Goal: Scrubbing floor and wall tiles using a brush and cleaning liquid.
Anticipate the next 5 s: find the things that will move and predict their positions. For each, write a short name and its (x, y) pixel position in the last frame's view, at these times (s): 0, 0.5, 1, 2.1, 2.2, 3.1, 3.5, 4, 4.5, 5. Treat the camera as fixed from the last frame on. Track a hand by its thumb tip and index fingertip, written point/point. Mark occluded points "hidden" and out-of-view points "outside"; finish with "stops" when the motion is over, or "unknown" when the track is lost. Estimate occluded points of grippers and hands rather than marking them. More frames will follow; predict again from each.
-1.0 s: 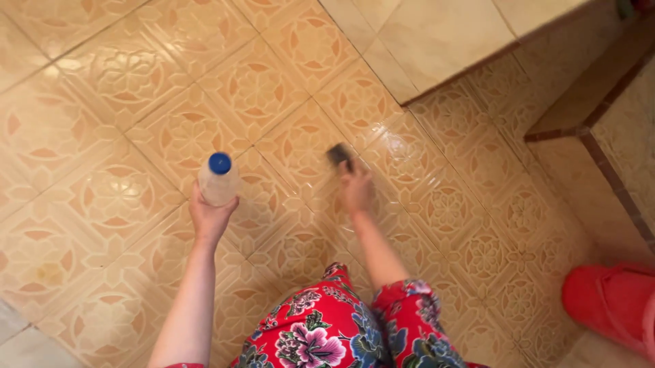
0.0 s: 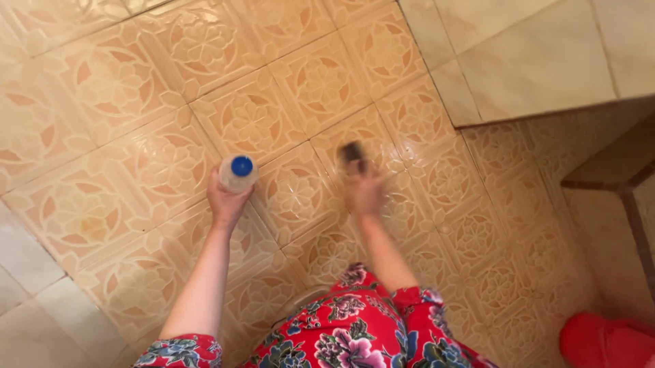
clear plastic bottle with blue cap: (237, 174) (292, 188) (254, 145) (264, 145) (265, 148) (268, 149) stops
black scrub brush: (353, 157) (387, 172) (317, 182) (335, 107) (372, 84) (360, 77) (373, 70) (311, 57) (301, 63) (338, 36)
left hand: (252, 181)/(230, 162) (297, 216)/(272, 204) (284, 177)/(257, 160) (291, 145)/(271, 142) (290, 145)/(269, 145) (291, 144)/(262, 134) (291, 141)/(262, 131) (285, 143)/(257, 130) (289, 142)/(258, 128) (290, 141)/(261, 130)
right hand: (352, 170)/(356, 158) (382, 189)/(385, 173) (330, 193)/(323, 181) (346, 126)/(340, 110) (373, 100)/(373, 81) (363, 92)/(370, 76) (369, 91)/(370, 70) (316, 70)/(312, 52) (316, 76)/(308, 57) (336, 56)/(333, 38)

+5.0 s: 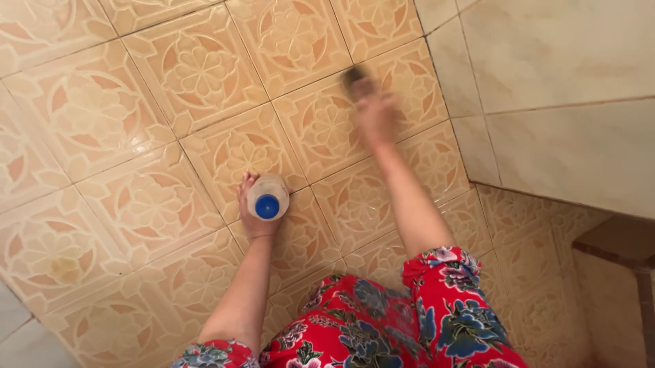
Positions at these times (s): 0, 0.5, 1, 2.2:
black scrub brush: (357, 82) (401, 68) (335, 54) (314, 77)
left hand: (289, 189)/(257, 176) (288, 190)/(257, 176) (290, 189)/(258, 175) (276, 192)/(249, 176)
right hand: (352, 103)/(351, 82) (391, 73)/(399, 67) (344, 71)/(342, 53) (330, 88)/(334, 79)

